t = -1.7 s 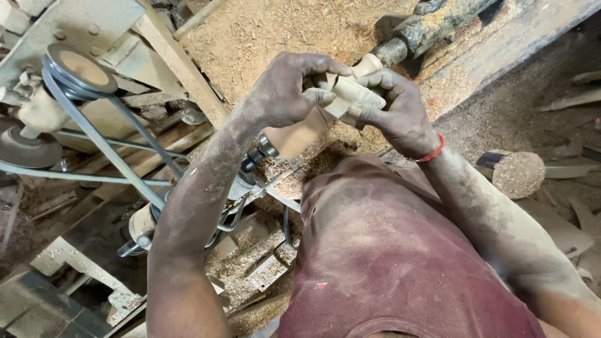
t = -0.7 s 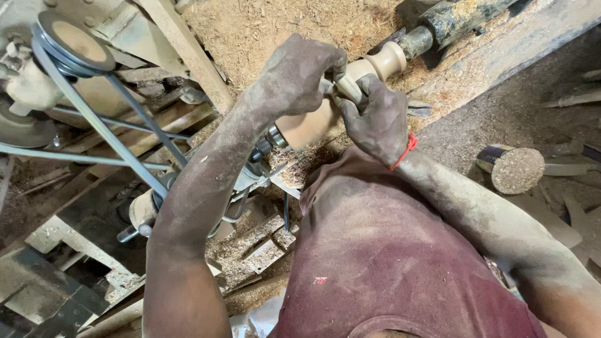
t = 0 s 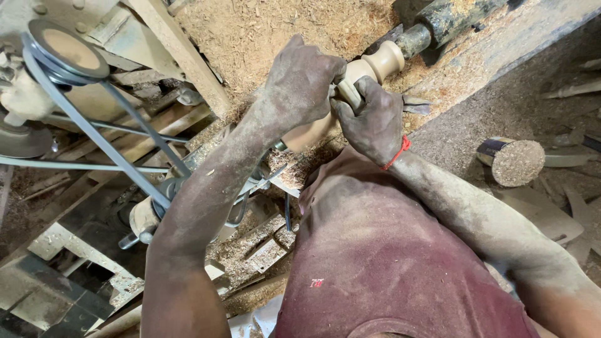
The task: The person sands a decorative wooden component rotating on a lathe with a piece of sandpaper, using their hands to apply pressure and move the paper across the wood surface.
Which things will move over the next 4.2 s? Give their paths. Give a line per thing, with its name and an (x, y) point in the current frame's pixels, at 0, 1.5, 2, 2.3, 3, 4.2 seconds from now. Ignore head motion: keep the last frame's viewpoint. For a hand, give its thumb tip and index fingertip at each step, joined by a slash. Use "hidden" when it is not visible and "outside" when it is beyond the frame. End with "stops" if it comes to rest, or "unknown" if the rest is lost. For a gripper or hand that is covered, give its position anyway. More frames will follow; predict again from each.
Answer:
folded pale sandpaper: (347, 92) (349, 83) (397, 72) (373, 103) (346, 106) (339, 103)
left hand: (321, 90)/(332, 85) (323, 91)/(327, 78) (337, 57)/(336, 45) (332, 77)/(331, 75) (326, 100)/(331, 94) (316, 97)/(334, 90)
right hand: (335, 98)/(351, 100) (342, 98)/(343, 92) (392, 76)/(394, 86) (369, 103)/(369, 106) (347, 109)/(349, 103) (352, 114)/(349, 104)

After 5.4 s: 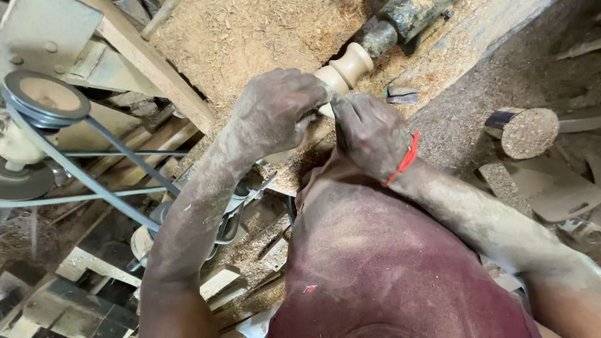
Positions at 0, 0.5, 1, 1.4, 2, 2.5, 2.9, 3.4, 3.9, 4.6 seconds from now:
left hand: (311, 118)/(320, 99) (310, 114)/(325, 102) (316, 104)/(320, 104) (320, 110)/(323, 107) (318, 111)/(319, 106) (320, 107)/(320, 101) (318, 112)/(317, 105) (318, 120)/(313, 109) (323, 128)/(314, 106) (321, 126)/(316, 103)
right hand: (338, 111)/(335, 92) (337, 124)/(342, 90) (342, 138)/(338, 86) (353, 124)/(338, 86) (352, 122)/(336, 82) (353, 124)/(335, 80) (352, 121)/(333, 84) (347, 119)/(328, 83) stops

